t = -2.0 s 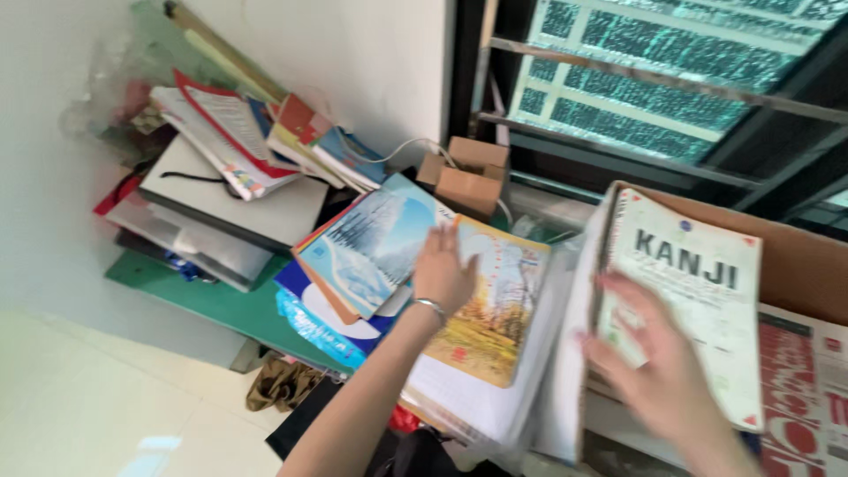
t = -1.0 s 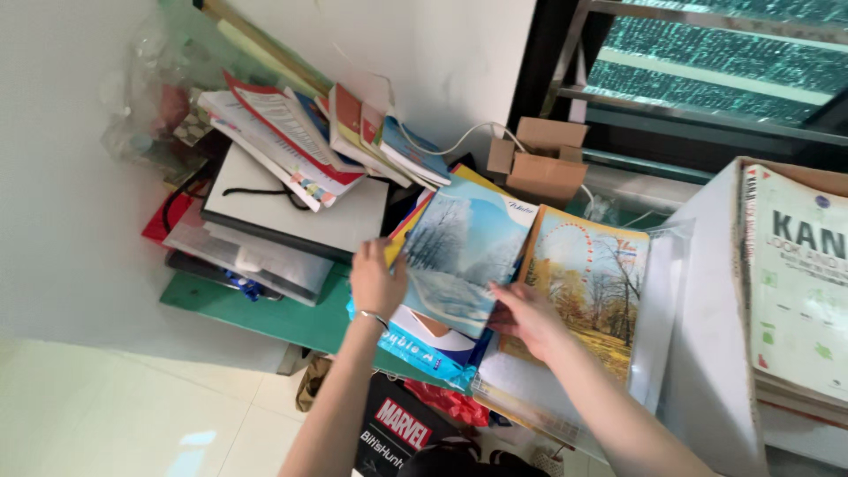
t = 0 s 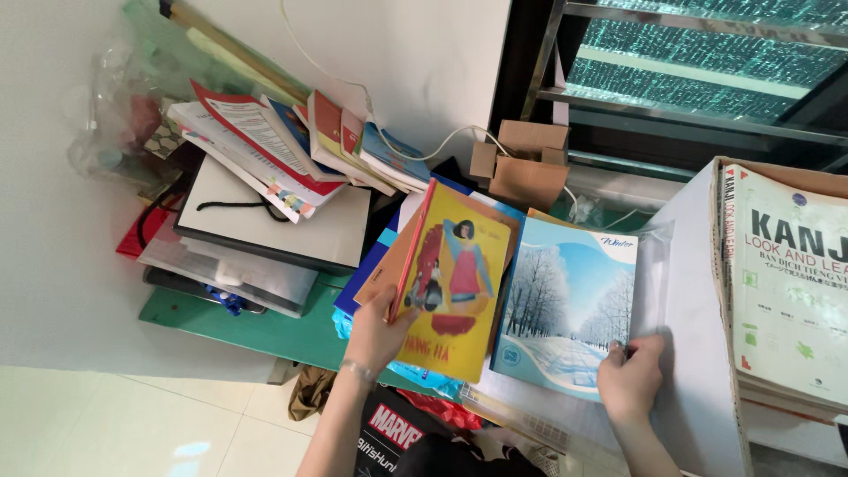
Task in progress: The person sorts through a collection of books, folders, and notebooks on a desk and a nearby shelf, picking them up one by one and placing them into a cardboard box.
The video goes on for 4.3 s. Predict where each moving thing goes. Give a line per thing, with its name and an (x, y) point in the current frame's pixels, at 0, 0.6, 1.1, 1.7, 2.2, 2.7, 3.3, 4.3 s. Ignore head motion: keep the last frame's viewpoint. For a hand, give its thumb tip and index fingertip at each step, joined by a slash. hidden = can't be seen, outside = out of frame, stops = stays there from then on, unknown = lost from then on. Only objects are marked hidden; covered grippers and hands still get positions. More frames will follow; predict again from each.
blue winter-scene notebook: (568, 307) (537, 294) (510, 283) (612, 298) (578, 317) (557, 323) (537, 303) hidden
orange autumn ferris-wheel notebook: hidden hidden hidden (620, 288) (578, 296) (550, 293) (523, 291) hidden
yellow Hong Ha notebook: (453, 282) (563, 310) (564, 327) (606, 333) (606, 315) (606, 330) (586, 319) (568, 307)
tan notebook with Chinese title: (384, 273) (384, 273) (384, 273) (384, 273) (384, 273) (384, 273) (448, 267) (477, 296)
left hand: (420, 312)/(409, 294) (518, 330)/(497, 303) (531, 339)/(501, 304) (546, 336)/(527, 293) (593, 427)/(559, 344) (567, 392)/(539, 308) (437, 293)/(382, 257) (409, 332)/(402, 301)
right hand: (614, 345)/(633, 346) (624, 334)/(605, 339) (583, 351)/(592, 341) (595, 353)/(613, 331) (596, 348)/(574, 317) (652, 344)/(570, 315) (617, 341)/(573, 327) (562, 323)/(548, 312)

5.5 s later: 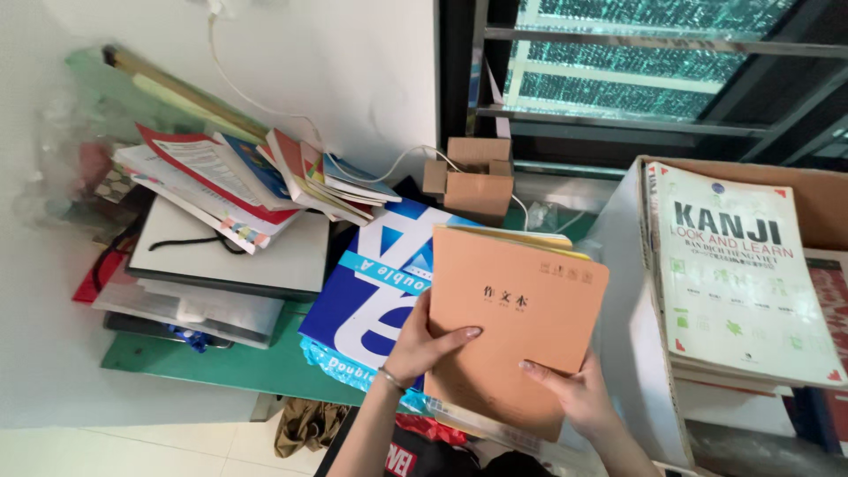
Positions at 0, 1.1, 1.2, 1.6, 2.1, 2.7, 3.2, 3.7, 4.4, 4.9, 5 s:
tan notebook with Chinese title: (510, 329) (511, 319) (537, 337) (496, 282) stops
bunch of small law books with blue Luat Nha O cover: (338, 183) (338, 183) (338, 183) (338, 183) (315, 171) (339, 167) (484, 262) (489, 317) (518, 324) (507, 337) (505, 327)
yellow and red textbook: (212, 175) (212, 175) (212, 175) (212, 175) (226, 176) (260, 195) stops
left hand: (474, 333)/(450, 287) (479, 309)/(454, 303) (502, 316)/(478, 303) (334, 213)/(322, 214) (287, 201)/(249, 201) (326, 230)/(345, 235) (463, 315)/(455, 285) (443, 327)/(459, 312) (485, 348)/(476, 294) (467, 347)/(461, 308) (462, 343)/(454, 305)
right hand: (528, 366)/(531, 347) (525, 332)/(540, 314) (550, 341)/(566, 331) (503, 322)/(544, 275) (331, 220)/(348, 180) (369, 181)/(384, 163) (557, 316)/(553, 285) (549, 362)/(550, 303) (538, 345)/(561, 306) (527, 365)/(551, 341) (531, 351)/(555, 337)

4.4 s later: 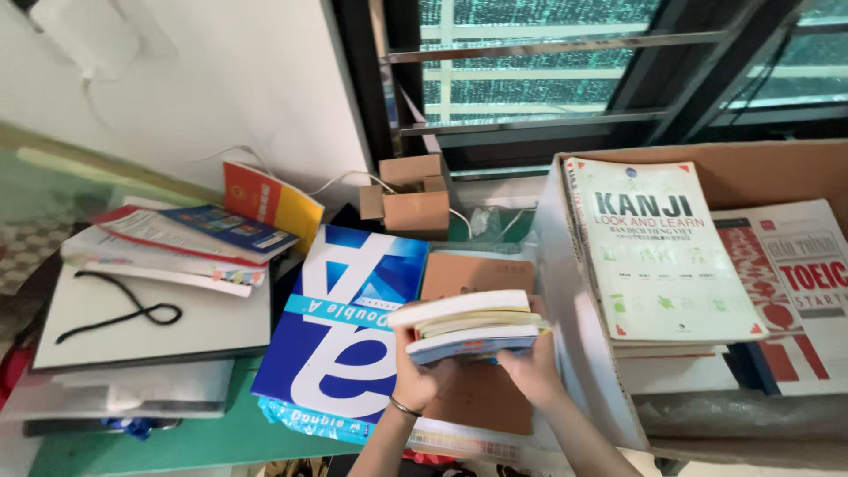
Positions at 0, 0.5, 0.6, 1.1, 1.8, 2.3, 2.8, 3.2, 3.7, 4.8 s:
bunch of small law books with blue Luat Nha O cover: (470, 327) (454, 342) (448, 332) (632, 265) (846, 240) (830, 243) (834, 244) (815, 247) stops
thin red and yellow law book: (272, 205) (272, 205) (272, 205) (272, 205) (272, 205) (272, 205) (272, 205) (272, 205) (272, 205) (202, 204)
blue Luat Xay Dung book: (232, 229) (232, 229) (232, 229) (232, 229) (232, 229) (232, 229) (232, 229) (232, 229) (232, 229) (234, 248)
yellow and red textbook: (172, 242) (172, 242) (172, 242) (172, 242) (172, 242) (172, 242) (172, 242) (172, 242) (188, 234) (120, 248)
left hand: (447, 356)/(428, 305) (434, 356)/(421, 319) (429, 354)/(414, 317) (585, 315)/(570, 274) (803, 278)/(800, 293) (774, 283)/(694, 274) outside/(776, 264) (494, 254)/(477, 231) (232, 248)/(196, 275) (227, 260)/(138, 291)
right hand: (497, 341)/(510, 299) (489, 363)/(507, 334) (489, 349)/(509, 331) (727, 343)/(732, 263) outside/(838, 230) (775, 250)/(826, 201) (759, 269)/(821, 193) (578, 251)/(557, 229) (321, 213)/(333, 201) (264, 243)/(247, 224)

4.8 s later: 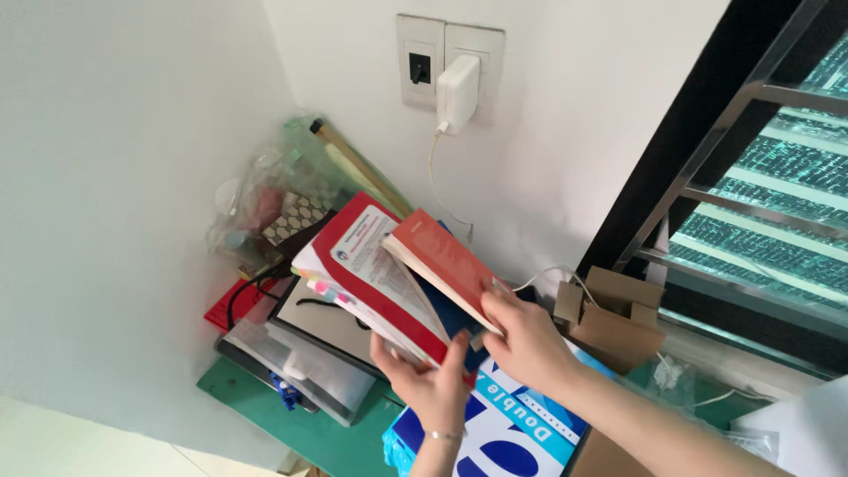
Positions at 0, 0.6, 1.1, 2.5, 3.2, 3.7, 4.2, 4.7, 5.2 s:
thin red and yellow law book: (447, 265) (570, 428) (596, 367) (712, 431) outside outside outside outside outside
blue Luat Xay Dung book: (448, 311) outside outside outside outside (824, 437) outside outside outside
yellow and red textbook: (378, 274) outside outside outside outside outside outside outside outside
brown and navy Doanh Nghiep book: (355, 307) outside outside outside outside outside outside outside outside
left hand: (463, 335)/(380, 321) outside outside/(678, 461) outside outside outside outside outside outside
right hand: (490, 331)/(487, 307) outside outside outside outside outside outside outside outside

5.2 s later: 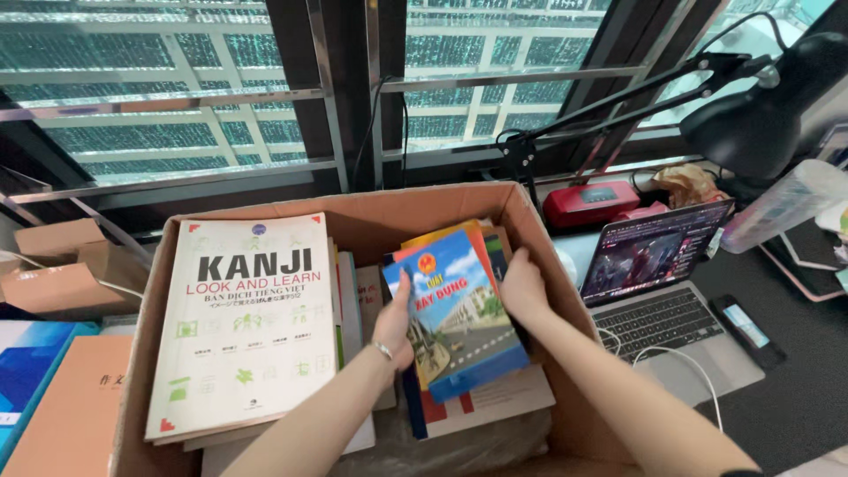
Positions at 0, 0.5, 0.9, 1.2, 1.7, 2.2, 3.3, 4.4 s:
bunch of small law books with blue Luat Nha O cover: (327, 344) (327, 344) (327, 344) (469, 278) (472, 294) (464, 242) (484, 315) (481, 285)
thin red and yellow law book: (474, 238) (467, 277) hidden hidden hidden hidden hidden hidden
blue Luat Xay Dung book: (454, 315) (446, 347) (387, 332) (374, 325) (303, 296) (306, 303) hidden hidden
yellow and red textbook: (440, 238) (432, 272) (417, 265) (397, 279) (337, 246) (336, 252) (420, 293) (420, 293)
brown and navy Doanh Nghiep book: (498, 258) (562, 255) (451, 341) (438, 361) (373, 329) (374, 345) (428, 295) (428, 295)
left hand: (402, 271)/(436, 280) (401, 300)/(424, 316) (413, 314)/(417, 322) (420, 334)/(398, 331) (360, 296)/(340, 278) (361, 312)/(345, 293) (413, 290)/(427, 288) (430, 265)/(445, 274)
right hand: (485, 272)/(516, 260) (574, 226)/(609, 210) (458, 295)/(472, 282) (514, 331)/(501, 282) (430, 322)/(426, 278) (490, 301)/(474, 276) (439, 337)/(440, 307) (495, 370)/(440, 343)

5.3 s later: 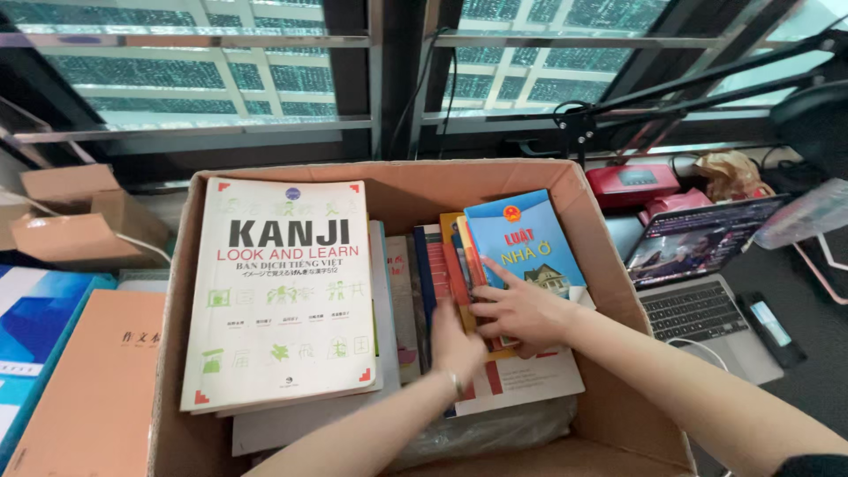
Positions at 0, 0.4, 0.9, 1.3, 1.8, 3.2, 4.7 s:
tan notebook with Chinese title: (90, 384) (90, 384) (90, 384) (90, 384) (90, 384) outside (474, 190)
left hand: (481, 327)/(458, 296) (488, 358)/(461, 289) (486, 365)/(474, 303) (436, 413)/(441, 363) (149, 419)/(129, 378) outside/(6, 434) (479, 279)/(441, 222)
right hand: (524, 354)/(488, 336) (517, 349)/(480, 324) (511, 367)/(475, 305) (461, 390)/(443, 365) (455, 335)/(457, 313) outside (444, 189)/(432, 188)

